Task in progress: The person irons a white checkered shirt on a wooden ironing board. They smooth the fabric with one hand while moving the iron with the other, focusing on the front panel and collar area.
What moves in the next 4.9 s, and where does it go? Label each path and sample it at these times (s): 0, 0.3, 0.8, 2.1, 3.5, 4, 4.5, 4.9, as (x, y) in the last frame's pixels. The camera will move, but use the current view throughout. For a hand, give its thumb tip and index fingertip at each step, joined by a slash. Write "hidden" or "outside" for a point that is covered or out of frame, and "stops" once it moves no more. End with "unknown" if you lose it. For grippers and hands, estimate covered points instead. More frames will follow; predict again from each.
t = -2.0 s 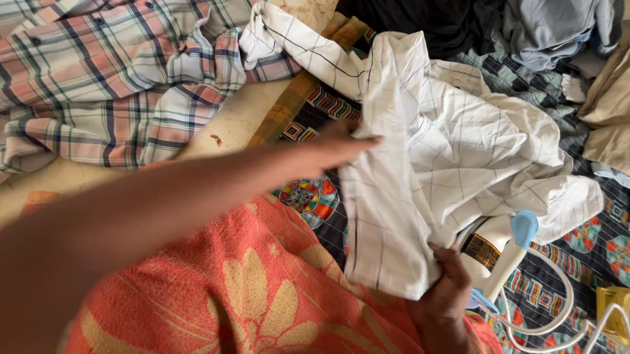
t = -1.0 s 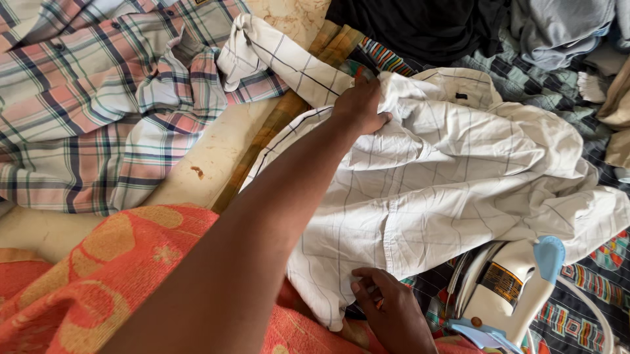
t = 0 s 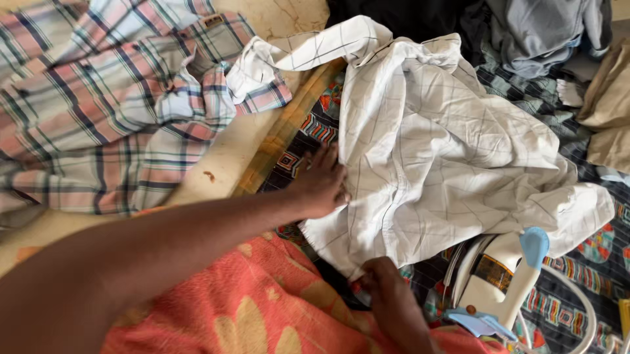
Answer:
white checkered shirt: (443, 152) (450, 149) (464, 154) (431, 170) (432, 167) (425, 172) (419, 161) (414, 158)
left hand: (346, 197)/(341, 162) (354, 212)/(349, 183) (379, 179)/(376, 191) (291, 144)/(271, 155) (288, 219)/(310, 209) (269, 263)/(293, 253) (339, 195)/(352, 162) (319, 152)/(309, 103)
right hand: (365, 274)/(364, 267) (407, 272)/(403, 250) (464, 273)/(442, 246) (387, 267)/(391, 261) (327, 291)/(330, 271) (328, 303)/(327, 303) (365, 256)/(369, 230) (347, 270)/(374, 233)

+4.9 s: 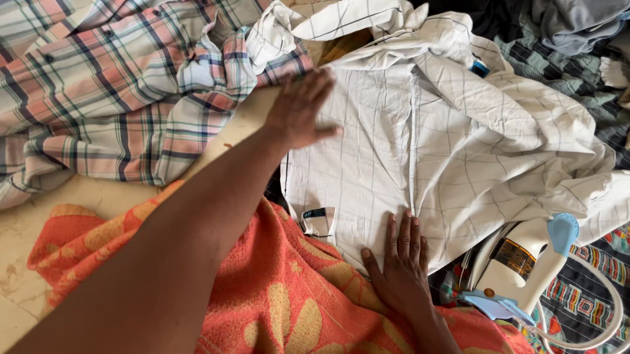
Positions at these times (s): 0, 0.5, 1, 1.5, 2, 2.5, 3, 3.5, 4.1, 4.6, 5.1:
white checkered shirt: (443, 138) (455, 138) (454, 139) (450, 134) (447, 134) (448, 136) (453, 135) (449, 149) (454, 165) stops
left hand: (342, 129)/(333, 77) (400, 109)/(397, 76) (417, 94)/(407, 81) (387, 40)/(393, 32) (374, 39)/(359, 27) (340, 22)/(327, 14) (320, 214)/(347, 160) (295, 195)/(326, 171) (302, 183)/(327, 156) (310, 207)/(326, 165) (305, 238)/(330, 170)
right hand: (366, 250)/(395, 214) (361, 250)/(397, 211) (362, 251)/(396, 211) (361, 251)/(395, 209) (361, 251)/(396, 211) (359, 251)/(394, 210) (359, 251)/(395, 211) (357, 254)/(395, 213) (354, 278)/(334, 246) (331, 288)/(316, 263) (518, 273)/(543, 256)

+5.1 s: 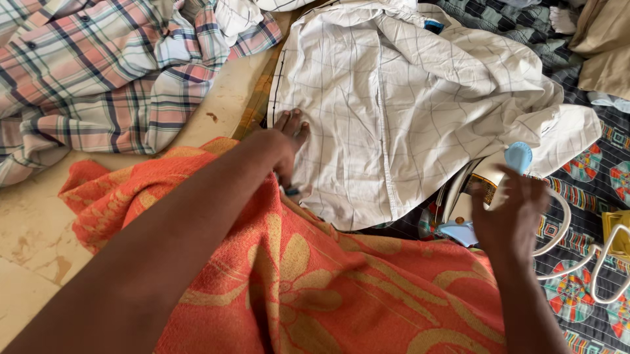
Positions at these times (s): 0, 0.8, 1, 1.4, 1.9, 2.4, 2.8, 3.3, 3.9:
white and blue iron: (484, 194) (484, 194) (484, 194) (484, 194) (484, 194) (482, 193) (491, 197) (523, 205) (368, 181)
left hand: (289, 187)/(305, 124) (293, 183)/(297, 175) (324, 190)/(317, 174) (327, 188)/(319, 162) (313, 171)/(298, 167) (295, 184)/(298, 122) (306, 180)/(299, 118) (290, 177)/(286, 110) (292, 151)/(293, 100)
right hand: (476, 188)/(495, 168) (356, 210)/(355, 200) (328, 222)/(334, 194) (349, 198)/(356, 184) (365, 248)/(360, 210) (483, 181)/(517, 180) (505, 178)/(508, 182) (543, 182)/(540, 189) (374, 171)/(400, 143)

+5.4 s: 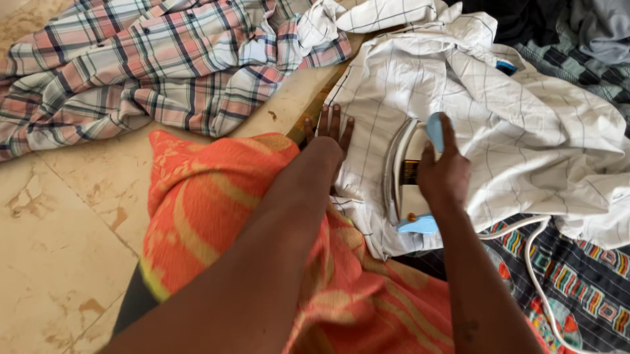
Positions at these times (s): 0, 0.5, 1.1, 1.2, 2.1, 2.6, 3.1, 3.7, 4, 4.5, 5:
white and blue iron: (417, 173) (424, 153) (421, 150) (421, 150) (421, 150) (427, 154) (424, 151) (408, 184) (410, 159) (403, 179) (404, 154)
left hand: (342, 138)/(353, 113) (332, 173)/(353, 119) (337, 192)/(349, 119) (337, 191)/(351, 115) (360, 177)/(359, 126) (348, 237)/(345, 228) (372, 187)/(368, 176) (325, 180)/(354, 125) (322, 179)/(355, 122) (325, 180)/(354, 123) (333, 145)/(363, 105)
right hand: (426, 145)/(444, 113) (435, 126)/(455, 94) (370, 181)/(379, 162) (336, 214)/(340, 194) (385, 238)/(385, 228) (441, 129)/(461, 104) (442, 124)/(464, 96) (418, 157)/(439, 129) (421, 132)/(442, 108) (413, 150)/(434, 122) (415, 124)/(436, 99)

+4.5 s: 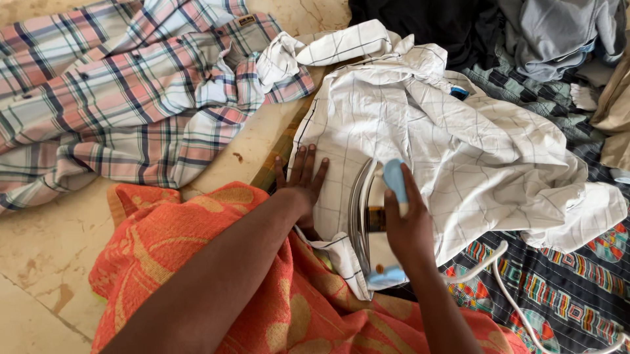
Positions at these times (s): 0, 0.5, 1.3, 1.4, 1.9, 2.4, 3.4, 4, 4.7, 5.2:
white and blue iron: (382, 221) (380, 194) (378, 186) (380, 191) (379, 196) (378, 213) (389, 211) (399, 225) (397, 192) (387, 205)
left hand: (300, 221)/(325, 160) (306, 184)/(333, 146) (299, 224)/(325, 159) (301, 220)/(325, 163) (310, 191)/(324, 162) (309, 188)/(333, 148) (308, 197)/(326, 161) (293, 228)/(315, 159) (302, 172)/(320, 142) (289, 213)/(311, 158)
right hand: (388, 191)/(404, 161) (387, 164)/(404, 138) (384, 162)/(399, 141) (384, 163)/(401, 140) (386, 165)/(403, 139) (385, 182)/(404, 157) (396, 180)/(414, 152) (403, 192)/(422, 163) (401, 161)/(421, 133) (393, 176)/(416, 151)

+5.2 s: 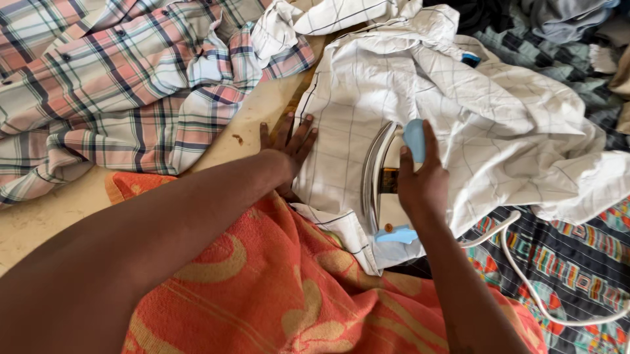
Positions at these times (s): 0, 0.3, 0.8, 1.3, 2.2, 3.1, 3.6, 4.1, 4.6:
white and blue iron: (397, 181) (399, 162) (394, 179) (391, 163) (383, 166) (373, 177) (352, 161) (336, 189) (334, 153)
left hand: (294, 192)/(314, 133) (287, 194)/(317, 128) (296, 202)/(314, 131) (290, 190)/(318, 129) (288, 183)/(317, 126) (290, 197)/(303, 129) (291, 198)/(298, 121) stops
right hand: (403, 150)/(427, 122) (404, 129)/(430, 100) (400, 147)/(425, 118) (396, 128)/(424, 100) (387, 133)/(411, 103) (372, 146)/(394, 114) (349, 132)/(366, 100) (330, 164)/(349, 124) (329, 121)/(353, 86)

